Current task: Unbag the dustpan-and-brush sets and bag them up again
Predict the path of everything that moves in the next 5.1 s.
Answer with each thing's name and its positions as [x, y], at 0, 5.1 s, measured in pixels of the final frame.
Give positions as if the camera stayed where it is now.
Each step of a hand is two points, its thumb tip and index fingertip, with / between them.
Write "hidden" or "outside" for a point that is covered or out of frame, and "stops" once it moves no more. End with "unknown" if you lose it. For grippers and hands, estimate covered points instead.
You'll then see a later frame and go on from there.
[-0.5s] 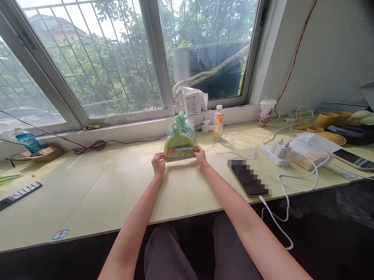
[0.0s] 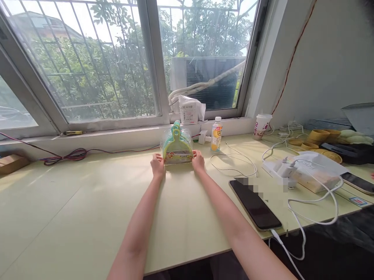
light green dustpan: [177, 149] [177, 160]
small green brush with gray bristles: [177, 150] [177, 160]
clear plastic bag: [177, 148] [177, 159]
colorful paper label: [178, 157] [177, 168]
left hand: [165, 159]/[162, 157] [168, 176]/[165, 169]
right hand: [192, 158]/[191, 153] outside

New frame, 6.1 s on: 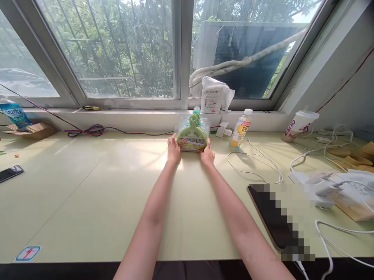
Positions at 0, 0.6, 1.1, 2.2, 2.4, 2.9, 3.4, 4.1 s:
left hand: [181, 145]/[176, 134] [182, 146]/[173, 135] [178, 161]/[178, 152] [183, 164]/[185, 163] [183, 164]/[184, 163] [177, 162]/[180, 161] [177, 163]/[180, 163] [185, 153]/[186, 146]
right hand: [201, 150]/[209, 139] [203, 148]/[210, 140] [207, 158]/[214, 149] [201, 163]/[199, 155] [207, 154]/[212, 147] [204, 148]/[208, 145] [201, 151]/[204, 150] [203, 147]/[210, 144]

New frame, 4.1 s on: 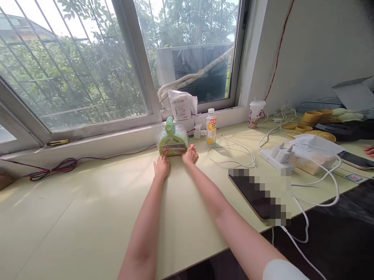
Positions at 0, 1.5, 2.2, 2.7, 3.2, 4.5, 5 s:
light green dustpan: [172, 142] [153, 153] [142, 172] [141, 171] [157, 167] [163, 174] [162, 182]
small green brush with gray bristles: [172, 143] [154, 154] [142, 172] [141, 171] [158, 167] [163, 173] [164, 181]
clear plastic bag: [172, 141] [153, 152] [141, 170] [138, 170] [155, 166] [156, 175] [143, 186]
colorful paper label: [174, 150] [157, 159] [145, 175] [142, 173] [159, 174] [173, 177] [175, 182]
bagged teal dustpan-and-brush set: [171, 128] [173, 137] stops
left hand: [168, 162]/[169, 155] [141, 156]/[141, 161] [124, 173]/[132, 170] [126, 172]/[130, 168] [147, 168]/[149, 164] [137, 175]/[144, 173] [144, 172]/[142, 174]
right hand: [184, 152]/[190, 147] [180, 150]/[172, 145] [182, 153]/[177, 148] [178, 157]/[170, 154] [163, 175]/[165, 177] [172, 173]/[176, 166] [172, 179]/[172, 169]

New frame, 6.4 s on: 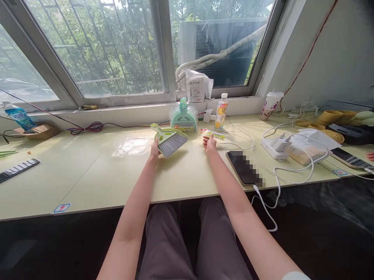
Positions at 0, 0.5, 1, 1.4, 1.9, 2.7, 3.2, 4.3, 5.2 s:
light green dustpan: [169, 141] [178, 146] [176, 145] [169, 152] [167, 152] [174, 152] [185, 153] [188, 145] [169, 142]
small green brush with gray bristles: [169, 142] [179, 147] [194, 139] [199, 150] [197, 151] [197, 149] [187, 155] [185, 147] [170, 143]
left hand: [157, 138]/[163, 139] [173, 138]/[177, 138] [164, 138]/[168, 136] [157, 147]/[159, 145] [155, 147]/[155, 147] [163, 149]/[162, 153] [173, 150]/[174, 147] [182, 142]/[181, 137] [161, 140]/[162, 142]
right hand: [212, 134]/[203, 137] [182, 137]/[182, 139] [195, 129]/[189, 135] [197, 140]/[198, 142] [191, 144]/[196, 144] [191, 143]/[194, 142] [179, 149]/[181, 148] [183, 136]/[186, 136] [213, 138]/[209, 138]

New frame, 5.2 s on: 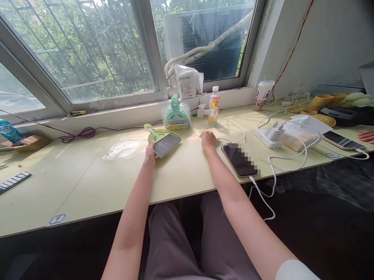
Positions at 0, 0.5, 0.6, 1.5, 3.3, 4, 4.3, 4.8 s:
light green dustpan: [163, 142] [165, 142] [165, 143] [166, 142] [172, 138] [169, 142] [166, 144] [168, 141]
small green brush with gray bristles: [164, 142] [165, 142] [165, 143] [166, 142] [172, 136] [169, 140] [166, 143] [168, 140]
clear plastic bag: [123, 149] [123, 149] [123, 149] [123, 149] [136, 145] [133, 149] [138, 138] [151, 129]
colorful paper label: [205, 134] [166, 144] [166, 146] [167, 143] [176, 138] [174, 142] [170, 146] [173, 143]
left hand: [154, 140]/[156, 142] [159, 138]/[162, 139] [164, 144]/[163, 141] [163, 145]/[162, 141] [145, 151]/[148, 153] [145, 152]/[147, 146] [141, 148]/[143, 138] [151, 145]/[152, 132]
right hand: [207, 134]/[203, 134] [170, 146]/[165, 147] [170, 148]/[165, 149] [179, 121]/[180, 117] [176, 140]/[177, 138] [175, 143]/[175, 141] [171, 146]/[171, 144] [174, 144]/[174, 141]

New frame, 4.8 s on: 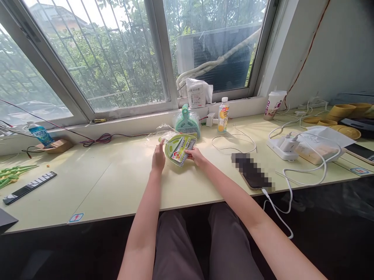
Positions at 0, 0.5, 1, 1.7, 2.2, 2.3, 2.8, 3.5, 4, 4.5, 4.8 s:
light green dustpan: [179, 148] [177, 144] [179, 142] [180, 140] [183, 140] [183, 139] [169, 145] [176, 148] [179, 147] [184, 137] [180, 141]
small green brush with gray bristles: [179, 147] [178, 143] [181, 142] [182, 141] [184, 140] [184, 139] [170, 145] [176, 148] [179, 147] [184, 138] [180, 143]
clear plastic bag: [164, 137] [162, 131] [174, 135] [180, 136] [182, 137] [183, 136] [168, 144] [177, 147] [180, 146] [185, 137] [180, 140]
colorful paper label: [183, 150] [182, 146] [185, 145] [186, 144] [188, 144] [188, 143] [173, 146] [179, 151] [182, 152] [184, 144] [181, 148]
left hand: [162, 151]/[164, 139] [157, 142]/[160, 140] [175, 147]/[179, 146] [181, 151]/[185, 147] [181, 151]/[184, 146] [182, 152]/[184, 147] [166, 152]/[166, 147] [171, 156]/[173, 150] [176, 160]/[176, 151] [175, 152]/[167, 138] [174, 150]/[162, 140]
right hand: [184, 151]/[184, 149] [183, 148]/[183, 146] [184, 148]/[186, 145] [185, 146]/[187, 144] [186, 145]/[189, 143] [187, 145]/[189, 143] [191, 144]/[187, 140] [190, 143]/[190, 145] [192, 146]/[191, 139] [194, 144]/[198, 140] [192, 147]/[195, 143]

